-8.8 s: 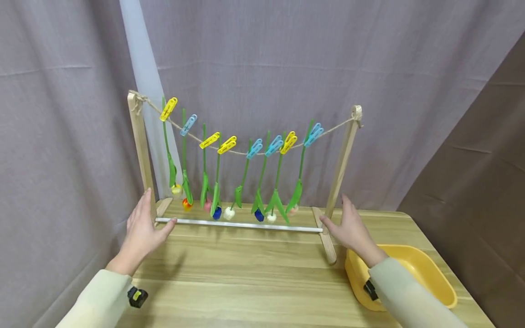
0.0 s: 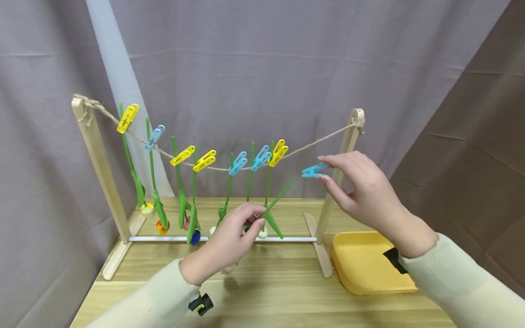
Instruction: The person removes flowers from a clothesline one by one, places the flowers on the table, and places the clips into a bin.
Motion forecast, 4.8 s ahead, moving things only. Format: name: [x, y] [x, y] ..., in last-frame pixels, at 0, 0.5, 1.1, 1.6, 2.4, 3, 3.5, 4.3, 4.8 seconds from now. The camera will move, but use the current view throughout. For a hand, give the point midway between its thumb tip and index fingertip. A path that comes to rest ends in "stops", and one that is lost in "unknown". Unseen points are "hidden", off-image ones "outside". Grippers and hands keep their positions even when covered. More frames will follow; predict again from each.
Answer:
pale pink tulip: [261, 217] [213, 212] [183, 280] [178, 293] [180, 293] [190, 301] stops
blue clothespin: [314, 170] [329, 228] [356, 255] [355, 269] [356, 269] [359, 274] stops
left hand: [275, 218] [246, 267] [229, 298] [225, 306] [225, 308] [237, 300] [253, 272] [280, 223] [282, 198]
right hand: [328, 169] [342, 234] [364, 257] [364, 271] [365, 270] [359, 257] [335, 227] [300, 165] [290, 150]

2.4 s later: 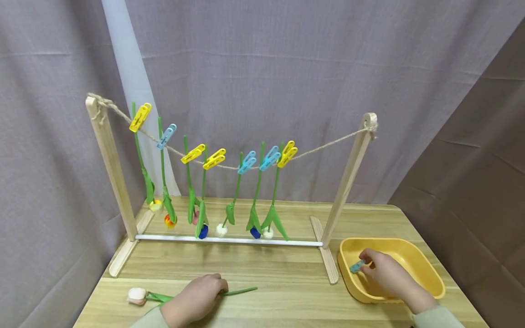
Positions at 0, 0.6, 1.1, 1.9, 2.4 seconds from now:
pale pink tulip: [195, 297] [205, 311] stops
left hand: [232, 293] [243, 286] [259, 263] [287, 220] [290, 197]
right hand: [367, 264] [362, 252] [340, 225] [309, 168] [299, 151]

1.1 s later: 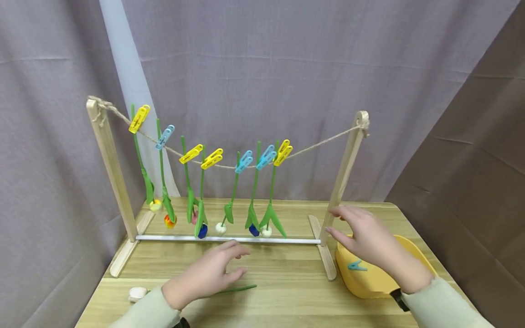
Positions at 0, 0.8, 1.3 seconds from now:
left hand: [258, 260] [284, 216] [286, 193]
right hand: [336, 221] [303, 165] [294, 149]

